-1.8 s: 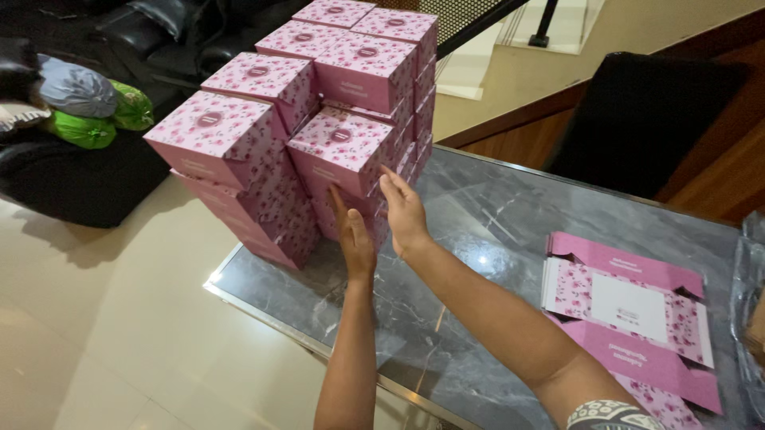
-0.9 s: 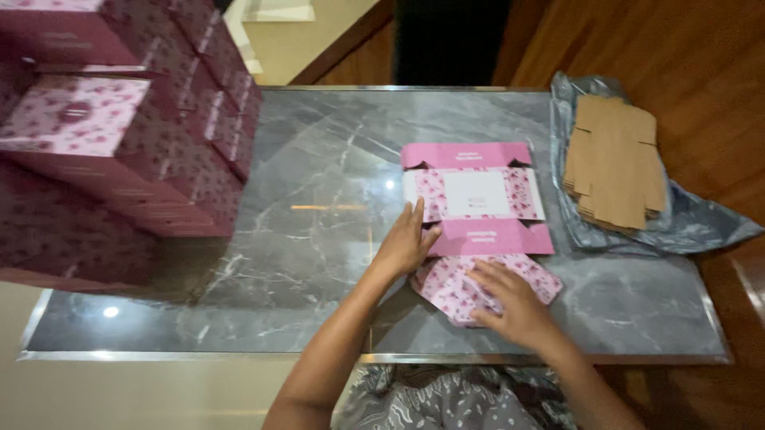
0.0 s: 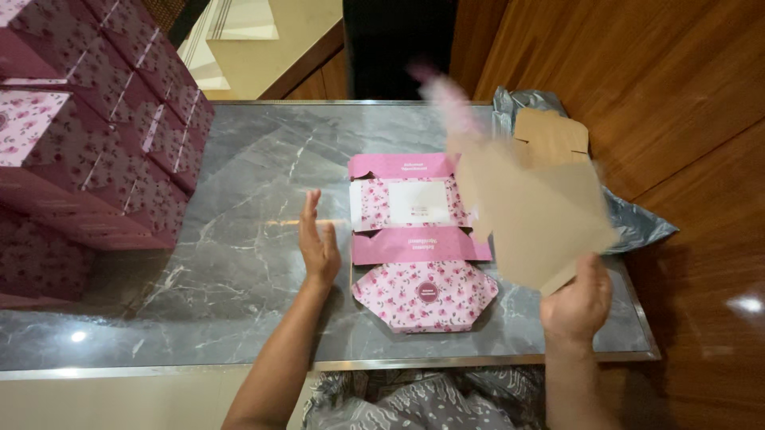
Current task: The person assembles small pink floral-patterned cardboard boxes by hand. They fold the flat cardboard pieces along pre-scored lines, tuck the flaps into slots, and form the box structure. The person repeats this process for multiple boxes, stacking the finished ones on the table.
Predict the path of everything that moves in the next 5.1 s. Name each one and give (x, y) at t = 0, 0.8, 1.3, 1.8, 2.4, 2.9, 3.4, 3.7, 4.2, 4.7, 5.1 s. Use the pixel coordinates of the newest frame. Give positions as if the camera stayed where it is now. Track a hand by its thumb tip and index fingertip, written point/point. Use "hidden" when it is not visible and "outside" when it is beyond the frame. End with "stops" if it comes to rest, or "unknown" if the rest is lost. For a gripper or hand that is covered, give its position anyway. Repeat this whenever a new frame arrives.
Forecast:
pink floral cardboard box: (526, 203) (428, 218) (427, 220) (434, 214) (428, 221) (433, 233) (434, 231) (432, 228) (441, 249) (435, 249) (447, 251)
left hand: (328, 221)/(308, 193) (414, 307)/(417, 289) (409, 306)/(419, 290) (407, 299)/(381, 254) (438, 321)/(432, 267) (433, 333)/(428, 285) (388, 278)/(356, 245) (430, 280)/(412, 234) (437, 308)/(428, 261) (402, 246)/(376, 206) (420, 212)/(415, 187)
right hand: (595, 255)/(577, 233) (470, 330)/(463, 311) (434, 341)/(441, 296) (464, 310)/(499, 269) (447, 303)/(453, 271) (468, 272)/(504, 237) (419, 291)/(427, 250) (434, 280)/(443, 246) (482, 243)/(502, 217) (425, 269)/(435, 229) (449, 248)/(452, 211)

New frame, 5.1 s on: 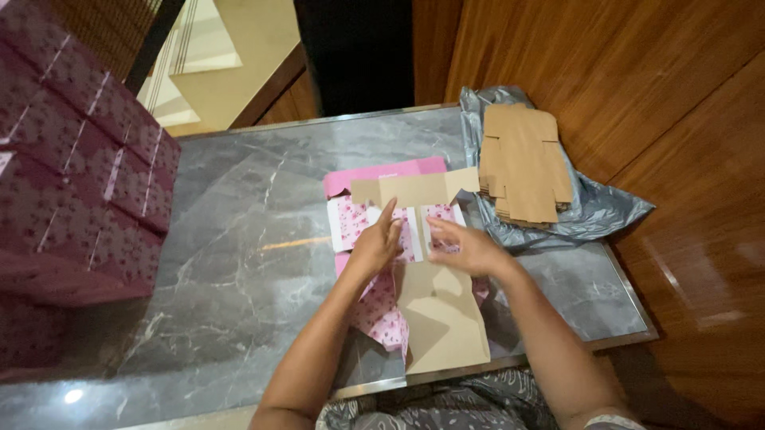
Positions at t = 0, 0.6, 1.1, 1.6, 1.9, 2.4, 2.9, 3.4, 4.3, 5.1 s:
pink floral cardboard box: (428, 263) (424, 261) (419, 265) (420, 261) (420, 259) (436, 267) (380, 215) (402, 198) (431, 176) (391, 185)
left hand: (399, 226)/(391, 201) (393, 232)/(369, 191) (406, 236)/(370, 183) (404, 234)/(362, 183) (352, 203)/(322, 181) (376, 228)/(376, 197) (308, 211)/(277, 191) (344, 218)/(336, 185) (372, 234)/(388, 207) (410, 232)/(419, 220)
right hand: (433, 259)/(432, 220) (440, 221)/(442, 201) (419, 238)/(429, 189) (444, 223)/(466, 174) (454, 220)/(461, 178) (473, 199)/(472, 180) (475, 202)/(473, 186) (439, 243)/(434, 238) (478, 201)/(492, 187) (421, 261)/(431, 233)

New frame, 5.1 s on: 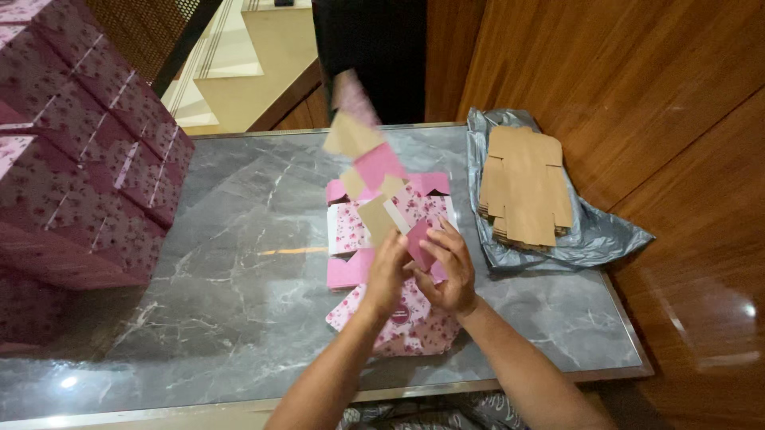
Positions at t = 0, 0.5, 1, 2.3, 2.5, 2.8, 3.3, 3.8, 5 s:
pink floral cardboard box: (388, 191) (384, 224) (388, 224) (414, 203) (421, 203) (428, 200) (426, 200) (447, 191) (429, 220)
left hand: (404, 239)/(415, 228) (397, 225)/(405, 227) (399, 228)/(409, 219) (376, 245)/(381, 225) (385, 249)/(387, 244) (398, 255)/(402, 248) (401, 255)/(405, 246) (366, 220)/(387, 194) (399, 226)/(407, 226)
right hand: (412, 268)/(423, 241) (438, 271)/(433, 253) (421, 259)/(424, 237) (441, 233)/(445, 225) (439, 235)/(441, 231) (434, 238)/(434, 236) (426, 249)/(423, 239) (431, 239)/(431, 223) (464, 243)/(464, 230)

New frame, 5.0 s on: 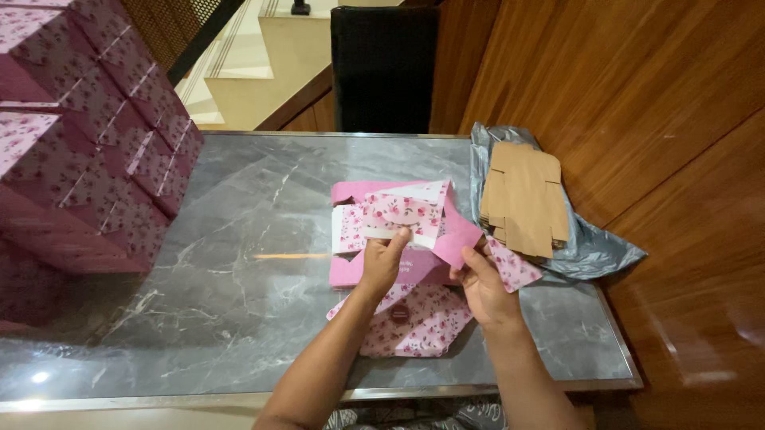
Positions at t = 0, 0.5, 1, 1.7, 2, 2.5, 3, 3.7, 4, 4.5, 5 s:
pink floral cardboard box: (436, 227) (438, 228) (428, 223) (474, 219) (477, 216) (461, 223) (463, 225) (408, 256) (411, 254) (410, 232) (411, 233)
left hand: (406, 231)/(413, 232) (421, 241)/(424, 236) (428, 250)/(438, 260) (415, 232)/(423, 221) (412, 232)/(420, 216) (429, 238)/(421, 243) (440, 245)/(445, 249) (377, 235)/(381, 190) (385, 245)/(380, 203) (376, 231)/(368, 210) (376, 229)/(375, 211)
right hand: (469, 251)/(470, 238) (454, 253)/(463, 246) (444, 252)/(449, 240) (491, 231)/(506, 223) (498, 229)/(513, 220) (465, 234)/(475, 222) (445, 241)/(450, 231) (451, 301)/(433, 264) (466, 270)/(467, 241) (445, 251)/(463, 222) (436, 247)/(452, 217)

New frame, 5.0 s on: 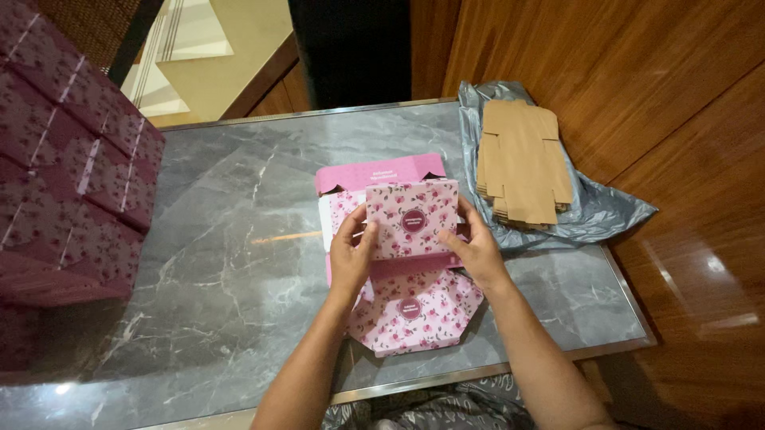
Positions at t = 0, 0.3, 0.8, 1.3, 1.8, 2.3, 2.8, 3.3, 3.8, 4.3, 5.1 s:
pink floral cardboard box: (412, 222) (414, 219) (423, 219) (435, 222) (412, 225) (412, 223) (414, 224) (416, 226) (414, 232) (391, 222) (53, 149)
left hand: (374, 224)/(370, 203) (371, 222)/(373, 212) (382, 226)/(383, 211) (401, 260)/(369, 189) (377, 265)/(363, 192) (387, 254)/(365, 192) (383, 245)/(369, 194) (387, 242)/(369, 193) (376, 249)/(368, 199) (322, 217)/(317, 193) outside
right hand: (440, 234)/(453, 198) (442, 234)/(451, 205) (448, 238)/(461, 205) (463, 250)/(487, 223) (449, 270)/(478, 247) (458, 251)/(457, 222) (454, 248)/(459, 221) (456, 247)/(459, 223) (454, 250)/(461, 211) (424, 244)/(432, 206) (5, 183)/(44, 150)

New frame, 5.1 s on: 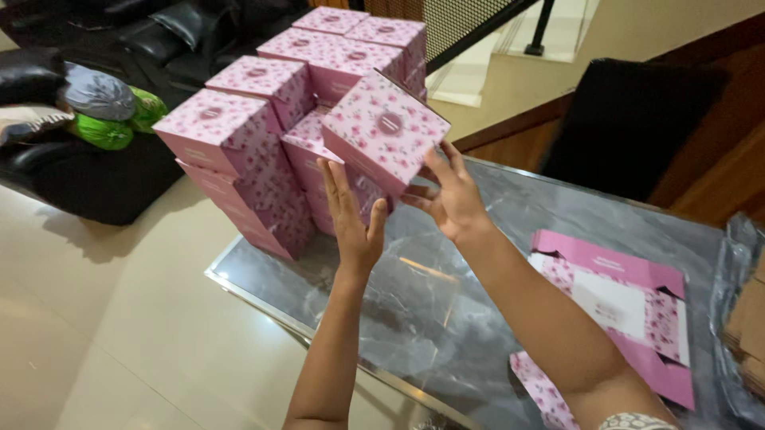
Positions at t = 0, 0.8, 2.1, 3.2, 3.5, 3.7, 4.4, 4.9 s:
pink floral cardboard box: (382, 131) (341, 130) stops
flat pink floral box blank: (610, 328) (610, 328) (617, 349) (634, 305) (623, 296) (628, 297) (621, 298) (628, 303)
left hand: (383, 200)/(333, 164) (360, 183)/(313, 159) (566, 297)/(563, 274) (614, 387)/(623, 352) (599, 391)/(606, 369) (592, 382)/(604, 368) (578, 383)/(594, 356) (570, 330)/(562, 310)
right hand: (432, 152)/(436, 138) (377, 150)/(372, 133) outside/(585, 416) (648, 411)/(636, 396) outside/(648, 416) outside/(610, 403) (645, 411)/(648, 401) (647, 390)/(649, 367)

